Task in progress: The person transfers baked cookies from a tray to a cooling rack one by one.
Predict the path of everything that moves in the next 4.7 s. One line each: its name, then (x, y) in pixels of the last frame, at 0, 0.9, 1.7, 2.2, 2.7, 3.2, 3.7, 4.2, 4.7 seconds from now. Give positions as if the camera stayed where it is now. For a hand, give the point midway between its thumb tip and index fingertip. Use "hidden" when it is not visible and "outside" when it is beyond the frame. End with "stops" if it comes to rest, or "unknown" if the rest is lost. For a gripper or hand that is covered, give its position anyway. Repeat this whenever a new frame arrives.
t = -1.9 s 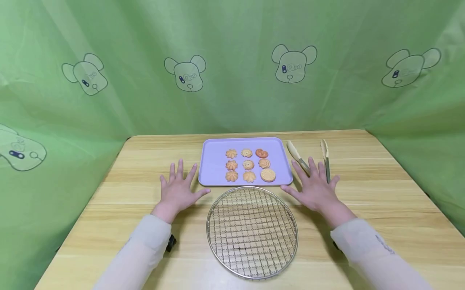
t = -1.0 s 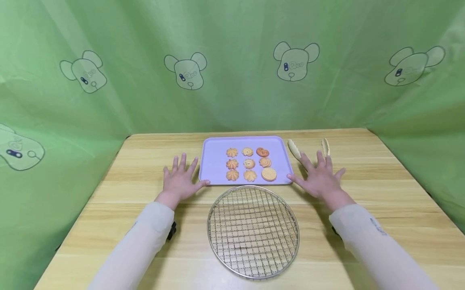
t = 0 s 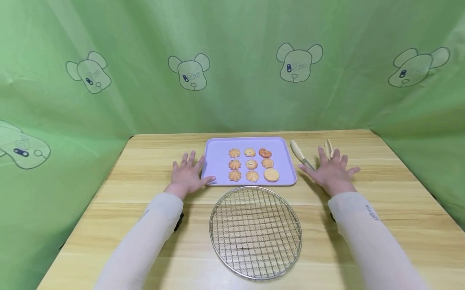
metal tongs with cream tips: (318, 162) (318, 162) (318, 162) (317, 162) (319, 162) (324, 162) (327, 162) (325, 161) (323, 160)
right hand: (320, 155) (326, 157) (330, 164) (329, 170) (332, 168) (338, 163) (340, 165) (339, 163) (337, 160)

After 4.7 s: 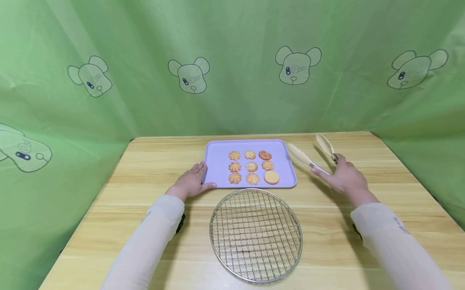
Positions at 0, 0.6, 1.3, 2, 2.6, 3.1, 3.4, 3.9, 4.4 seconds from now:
metal tongs with cream tips: (323, 162) (318, 163) (310, 168) (304, 171) (302, 174) stops
right hand: (337, 162) (333, 163) (322, 167) (319, 171) (316, 175) stops

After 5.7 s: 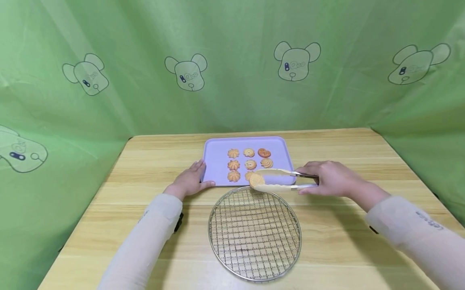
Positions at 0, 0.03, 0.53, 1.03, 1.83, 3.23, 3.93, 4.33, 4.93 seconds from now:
metal tongs with cream tips: (292, 180) (292, 181) (281, 193) (271, 204) (261, 220) (260, 220) (260, 205) (262, 196) (270, 183)
round patterned biscuit: (257, 180) (256, 182) (247, 196) (238, 212) (227, 234) (226, 242) stops
right hand: (308, 182) (307, 182) (298, 192) (288, 203) (277, 218) (275, 217) (275, 203) (277, 193) (284, 181)

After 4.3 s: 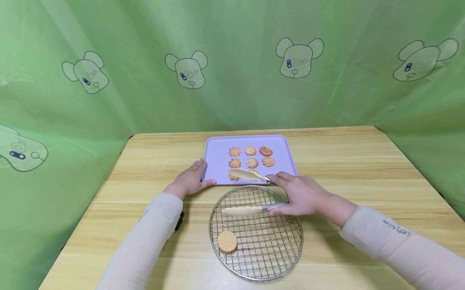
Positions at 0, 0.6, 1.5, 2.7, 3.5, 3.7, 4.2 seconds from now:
metal tongs with cream tips: (264, 195) (271, 182) (278, 174) stops
right hand: (279, 192) (286, 180) (294, 174) stops

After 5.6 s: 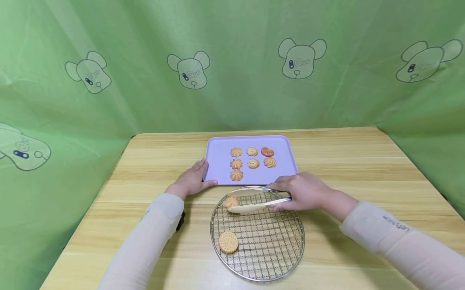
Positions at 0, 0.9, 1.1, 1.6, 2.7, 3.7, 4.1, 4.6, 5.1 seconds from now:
metal tongs with cream tips: (265, 197) (257, 208) (257, 208) (257, 207) (260, 187) (262, 175) stops
flower-shaped butter cookie: (231, 202) (226, 218) stops
right hand: (281, 197) (273, 206) (272, 207) (273, 205) (276, 185) (277, 175) stops

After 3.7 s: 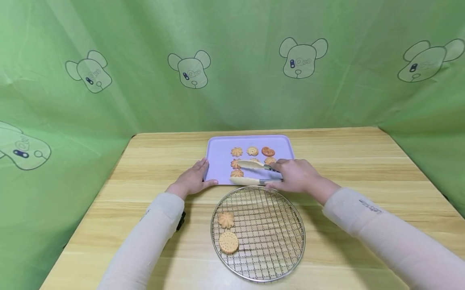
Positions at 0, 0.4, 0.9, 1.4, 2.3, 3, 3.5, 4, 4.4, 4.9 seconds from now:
metal tongs with cream tips: (262, 175) (262, 174) (262, 174) (260, 174) (261, 174) (265, 173) (271, 178) (275, 184) (276, 190) (279, 198)
flower-shaped butter cookie: (237, 174) (237, 174) (237, 174) (236, 174) (237, 174) (237, 172) (242, 177) (243, 186) (243, 193) (245, 204)
right hand: (278, 175) (278, 174) (278, 174) (277, 174) (277, 174) (281, 174) (288, 178) (292, 185) (293, 190) (296, 198)

